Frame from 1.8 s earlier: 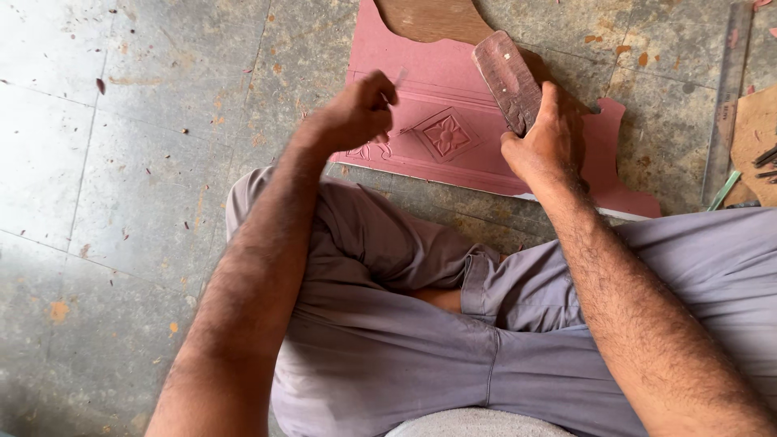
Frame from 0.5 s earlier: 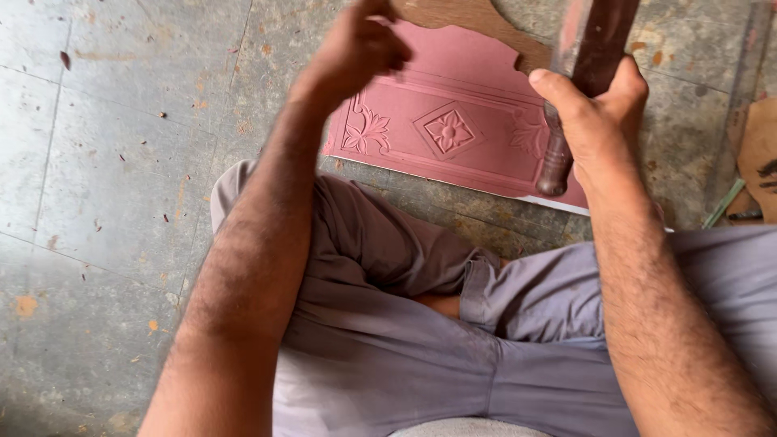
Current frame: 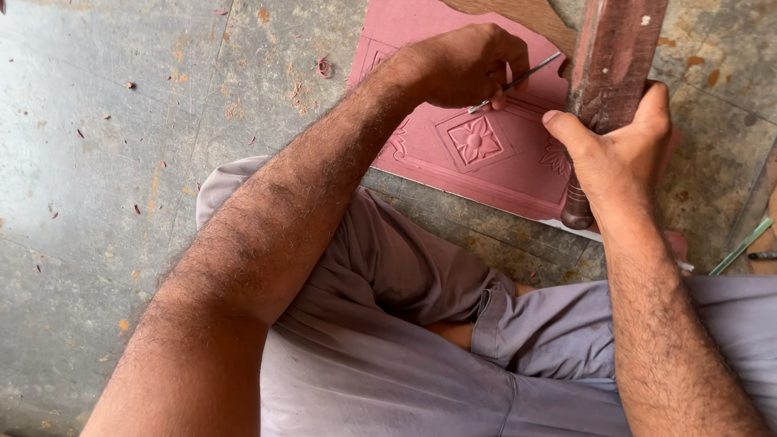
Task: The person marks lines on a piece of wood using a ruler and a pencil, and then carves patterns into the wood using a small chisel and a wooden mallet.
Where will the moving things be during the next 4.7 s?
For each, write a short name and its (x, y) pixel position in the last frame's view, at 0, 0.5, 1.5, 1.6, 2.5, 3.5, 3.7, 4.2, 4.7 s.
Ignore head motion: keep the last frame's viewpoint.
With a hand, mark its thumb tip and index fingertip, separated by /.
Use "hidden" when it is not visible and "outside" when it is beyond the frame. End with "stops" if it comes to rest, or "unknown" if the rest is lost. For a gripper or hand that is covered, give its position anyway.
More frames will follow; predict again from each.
dark wooden mallet: (609, 85) (603, 79) (580, 76) (595, 76) (563, 78) (567, 72) (564, 72) (569, 77) (583, 82)
small thin metal chisel: (515, 83) (505, 95) (497, 95) (499, 94) (492, 95) (446, 54) (441, 108) (387, 77) (391, 77)
left hand: (495, 85)/(511, 85) (482, 100)/(493, 105) (477, 103)/(483, 111) (483, 99)/(486, 107) (469, 103)/(484, 111) (447, 70)/(440, 70) (444, 111)/(434, 123) (396, 129)/(387, 135) (380, 117)/(353, 123)
right hand: (557, 120)/(609, 95) (556, 120)/(620, 65) (545, 123)/(614, 65) (543, 127)/(610, 66) (535, 131)/(602, 69) (544, 131)/(599, 70) (542, 131)/(597, 73) (551, 136)/(607, 82) (563, 137)/(607, 93)

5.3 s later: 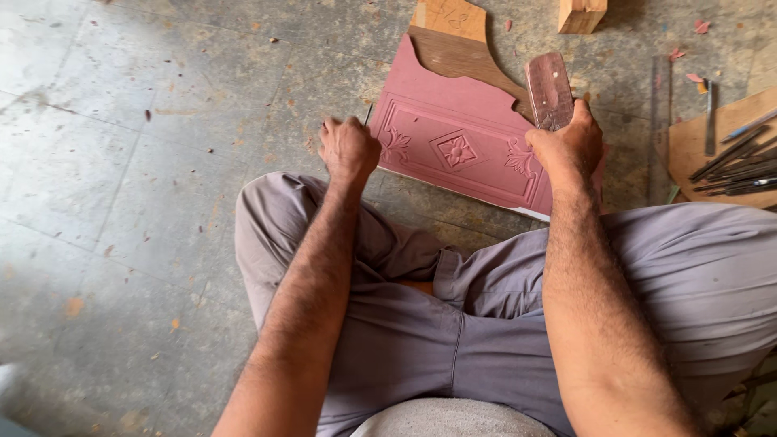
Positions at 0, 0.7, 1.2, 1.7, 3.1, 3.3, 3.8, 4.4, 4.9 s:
dark wooden mallet: (550, 92) (493, 48) (466, 58) (460, 62) (450, 61) (438, 65) (439, 66) (428, 77) (431, 78)
small thin metal chisel: (368, 118) (348, 86) (396, 116) (398, 115) (399, 115) (399, 118) (403, 119) (406, 121) (408, 125)
left hand: (364, 129)/(360, 133) (352, 84)/(359, 87) (402, 120)/(399, 113) (404, 122)/(400, 110) (404, 125)/(402, 116) (404, 126)/(402, 117) (408, 127)/(406, 120) (409, 132)/(409, 126) (413, 135)/(411, 129)
right hand: (531, 138)/(563, 109) (506, 80)/(503, 20) (488, 79)/(482, 35) (487, 79)/(487, 51) (459, 80)/(461, 54) (466, 73)/(465, 58) (466, 78)/(469, 67) (473, 82)/(471, 74) (470, 90)/(472, 75)

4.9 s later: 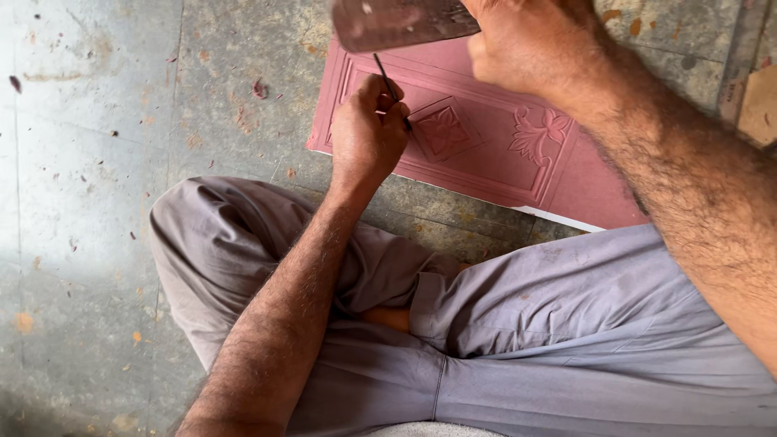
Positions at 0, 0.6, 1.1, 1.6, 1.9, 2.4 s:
dark wooden mallet: (415, 21) (424, 12) (439, 10) (455, 9) (440, 11) (398, 13)
small thin metal chisel: (392, 91) (393, 94) (373, 91) (376, 87) stops
left hand: (400, 105)/(397, 96) (403, 107)/(400, 102) (390, 107)/(387, 96) (385, 99)/(385, 88) stops
right hand: (477, 33)/(479, 7) (469, 40)/(465, 7) (490, 38)/(493, 9) (478, 31)/(506, 21) (480, 32)/(505, 19) (466, 29)/outside

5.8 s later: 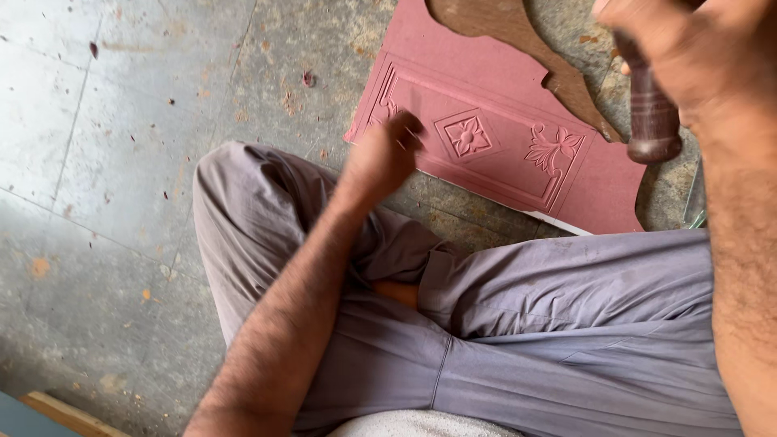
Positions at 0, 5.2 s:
small thin metal chisel: (409, 129) (420, 101)
left hand: (416, 137)/(420, 130) (425, 117)/(426, 113)

